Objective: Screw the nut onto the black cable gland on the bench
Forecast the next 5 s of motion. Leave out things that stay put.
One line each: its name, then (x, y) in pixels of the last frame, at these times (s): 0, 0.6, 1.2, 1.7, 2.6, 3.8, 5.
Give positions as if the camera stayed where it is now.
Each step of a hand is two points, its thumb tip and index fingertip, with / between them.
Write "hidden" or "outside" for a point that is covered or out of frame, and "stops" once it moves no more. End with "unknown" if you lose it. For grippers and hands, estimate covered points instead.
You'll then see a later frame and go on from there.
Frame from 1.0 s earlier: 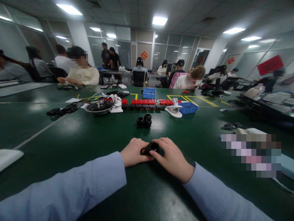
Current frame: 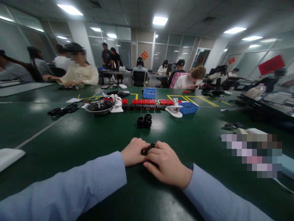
left hand: (149, 156)/(145, 154) (154, 161)/(147, 154) (154, 161)/(147, 154) (153, 160)/(147, 154) (153, 160)/(146, 154) (151, 158)/(147, 153) (154, 161)/(147, 154)
right hand: (144, 164)/(148, 164) (158, 139)/(159, 138) (161, 139)/(158, 132) (152, 150)/(151, 146) (152, 151)/(150, 143) (143, 162)/(143, 152) (157, 143)/(156, 137)

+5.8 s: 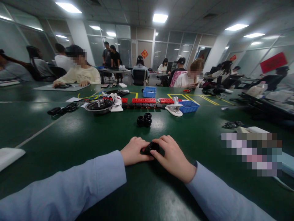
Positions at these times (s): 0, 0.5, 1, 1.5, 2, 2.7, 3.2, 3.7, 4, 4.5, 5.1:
right hand: (152, 151)/(152, 144) (152, 151)/(152, 143) (153, 152)/(152, 144) (152, 152)/(152, 144) (152, 152)/(152, 144) (145, 163)/(144, 156) (163, 135)/(163, 135) (160, 137)/(158, 137) (153, 149)/(152, 138) (152, 151)/(150, 142) (153, 151)/(151, 142)

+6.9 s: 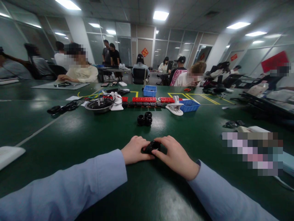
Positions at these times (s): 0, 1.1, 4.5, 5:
right hand: (154, 151)/(154, 142) (162, 137)/(165, 146) (174, 123)/(160, 115) (163, 131)/(160, 128)

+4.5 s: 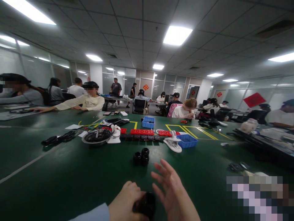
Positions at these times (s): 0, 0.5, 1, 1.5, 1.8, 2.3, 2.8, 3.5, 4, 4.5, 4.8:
left hand: outside/(142, 208) outside/(141, 208) (147, 219)/(140, 208) (148, 220)/(139, 209) (148, 219)/(139, 208) outside/(138, 209) (148, 220)/(137, 209) (147, 216)/(138, 206) (148, 219)/(138, 209) (148, 220)/(138, 209) (148, 218)/(138, 209)
right hand: (169, 175)/(156, 160) (159, 179)/(157, 173) (149, 205)/(147, 187) (147, 207)/(147, 194) (147, 206)/(147, 193) (147, 206)/(147, 193) (148, 205)/(147, 193) (141, 214)/(139, 200) (150, 199)/(158, 213) (152, 193)/(153, 185) (144, 210)/(147, 194)

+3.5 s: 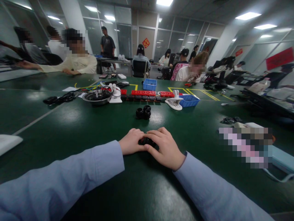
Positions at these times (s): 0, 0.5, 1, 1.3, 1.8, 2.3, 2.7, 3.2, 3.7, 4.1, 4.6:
right hand: (145, 145)/(143, 137) (152, 137)/(159, 145) (154, 134)/(155, 129) (147, 144)/(150, 135) (150, 140)/(150, 134) stops

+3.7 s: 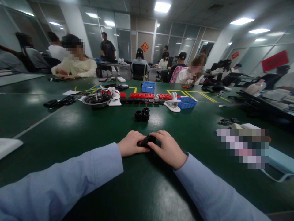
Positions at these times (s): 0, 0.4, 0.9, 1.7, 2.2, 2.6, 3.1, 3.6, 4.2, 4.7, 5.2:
right hand: (149, 143)/(149, 136) (149, 143)/(148, 137) (149, 143)/(149, 136) (139, 152)/(141, 150) (156, 133)/(157, 130) (149, 140)/(153, 134) (149, 144)/(150, 138) stops

